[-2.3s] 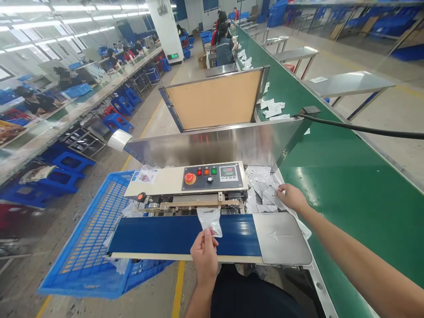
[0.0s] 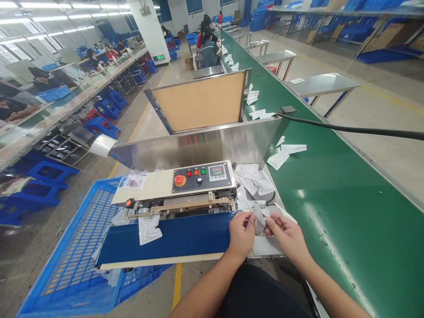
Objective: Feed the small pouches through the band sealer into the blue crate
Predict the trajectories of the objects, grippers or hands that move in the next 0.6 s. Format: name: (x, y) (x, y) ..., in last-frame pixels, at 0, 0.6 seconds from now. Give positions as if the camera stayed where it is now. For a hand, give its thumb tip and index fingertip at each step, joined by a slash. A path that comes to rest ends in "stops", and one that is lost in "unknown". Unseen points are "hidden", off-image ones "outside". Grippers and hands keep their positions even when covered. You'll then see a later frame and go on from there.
small white pouch: (260, 217) (220, 223)
left hand: (253, 214)/(256, 217) (202, 217)/(202, 217)
right hand: (267, 216)/(265, 218) (255, 183)/(258, 185)

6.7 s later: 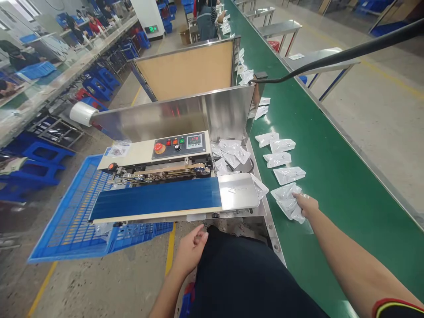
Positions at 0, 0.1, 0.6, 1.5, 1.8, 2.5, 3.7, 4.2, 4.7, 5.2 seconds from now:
small white pouch: (288, 198) (284, 191) (235, 193) (178, 188) (160, 190) (160, 190) hidden hidden hidden hidden
small white pouch: (293, 210) (288, 205) (221, 208) (180, 191) (175, 183) (178, 178) (107, 185) (107, 185) hidden hidden
small white pouch: hidden hidden hidden (215, 201) (210, 197) (215, 187) (194, 181) (170, 182) (138, 187) (138, 187)
small white pouch: (289, 175) (289, 175) (289, 175) (289, 175) (289, 175) (289, 175) (289, 175) (327, 248) (295, 202) (216, 192)
small white pouch: (278, 159) (278, 159) (278, 159) (278, 159) (278, 159) (278, 159) (278, 159) (278, 159) (302, 221) (224, 205)
left hand: (205, 234)/(204, 226) (206, 228)/(207, 220) (229, 186)/(233, 195) (194, 192)/(193, 184) (206, 185)/(214, 184) (188, 177)/(192, 180) (191, 174)/(195, 182) (167, 191)/(171, 189) (208, 198)/(211, 197) (216, 183)/(216, 197)
right hand: (291, 191)/(294, 192) (291, 189)/(294, 191) (240, 186)/(246, 192) (211, 177)/(217, 186) (214, 180)/(219, 179) (211, 172)/(217, 177) (221, 173)/(223, 178) (328, 230)/(338, 234) (297, 202)/(302, 207) (230, 183)/(236, 191)

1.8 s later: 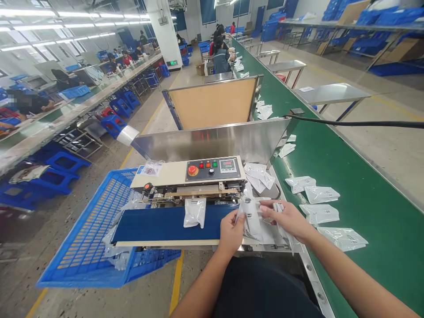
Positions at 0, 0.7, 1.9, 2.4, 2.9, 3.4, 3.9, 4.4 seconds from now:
small white pouch: (250, 216) (230, 205) (165, 209) (165, 209) hidden hidden hidden hidden
small white pouch: (270, 231) (264, 217) (234, 206) (209, 206) (182, 210) (182, 210) (182, 210) hidden
small white pouch: (343, 238) (343, 238) (343, 238) (396, 305) (351, 241) (268, 223) (231, 208) (199, 210)
small white pouch: (320, 213) (320, 213) (320, 213) (320, 213) (403, 273) (303, 246) (264, 220) (248, 214)
left hand: (246, 212)/(251, 211) (221, 200)/(223, 203) (223, 197)/(225, 205) (202, 214)/(203, 211) (251, 228)/(250, 225) (254, 209)/(254, 225) (219, 201)/(221, 206) (247, 209)/(250, 208)
right hand: (256, 207)/(256, 205) (246, 196)/(252, 202) (256, 198)/(256, 204) (387, 278)/(399, 285) (346, 239)/(350, 245) (271, 211)/(276, 221) (250, 198)/(252, 201) (256, 201)/(251, 200)

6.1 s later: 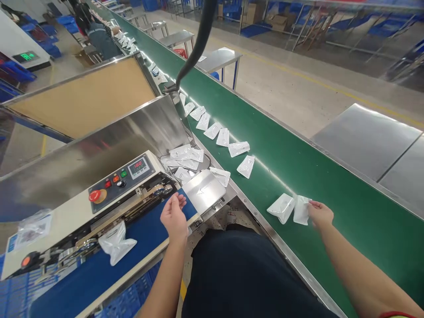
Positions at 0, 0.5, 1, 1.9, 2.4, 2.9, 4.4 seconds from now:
small white pouch: (302, 209) (291, 210) (266, 208) (191, 204) (161, 223) (180, 211) (161, 207)
small white pouch: (282, 208) (284, 219) (259, 215) (188, 204) (150, 222) (148, 214) outside
small white pouch: (246, 166) (246, 166) (228, 175) (181, 200) (148, 223) (112, 250) hidden
left hand: (175, 195)/(178, 195) (189, 204)/(191, 203) (174, 221)/(176, 219) (173, 193)/(179, 204) (162, 223)/(161, 216) (173, 202)/(182, 210) (171, 199)/(181, 200)
right hand: (307, 200)/(309, 202) (286, 203)/(290, 210) unknown

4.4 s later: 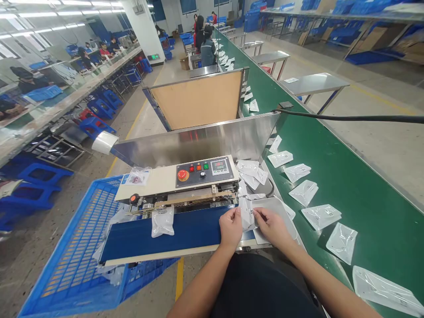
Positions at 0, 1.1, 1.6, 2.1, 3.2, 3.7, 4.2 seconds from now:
small white pouch: (246, 214) (213, 210) (200, 220) (200, 220) hidden hidden hidden
small white pouch: (384, 292) hidden outside (388, 307) (291, 235) (270, 231) (282, 243)
small white pouch: (342, 242) (342, 242) outside (405, 301) (274, 231) (259, 225) (252, 222)
small white pouch: (321, 216) (321, 216) (321, 216) (388, 272) (251, 216) (219, 215) (186, 219)
left hand: (239, 206)/(244, 210) (198, 219)/(198, 216) (249, 209)/(247, 208) (236, 226)/(234, 224) (243, 202)/(245, 212) (213, 216)/(210, 211) (243, 211)/(249, 212)

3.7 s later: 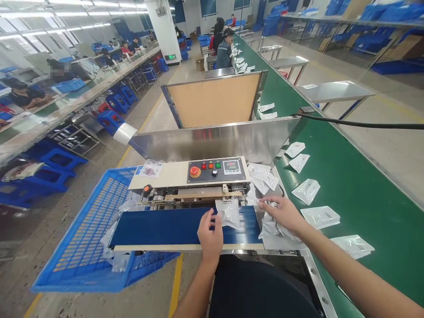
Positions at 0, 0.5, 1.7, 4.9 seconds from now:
small white pouch: (286, 231) (301, 244) (282, 237) hidden
small white pouch: (270, 226) (263, 223) (220, 211) hidden
small white pouch: (228, 213) (195, 213) (195, 213) hidden
small white pouch: (351, 246) (351, 246) (351, 246) outside
small white pouch: (320, 217) (320, 217) (320, 217) outside
left hand: (222, 214)/(218, 209) (253, 211)/(258, 214) (248, 228)/(245, 218) (259, 213)/(255, 211)
right hand: (256, 202)/(258, 203) (265, 210)/(266, 215) (250, 199)/(252, 194) outside

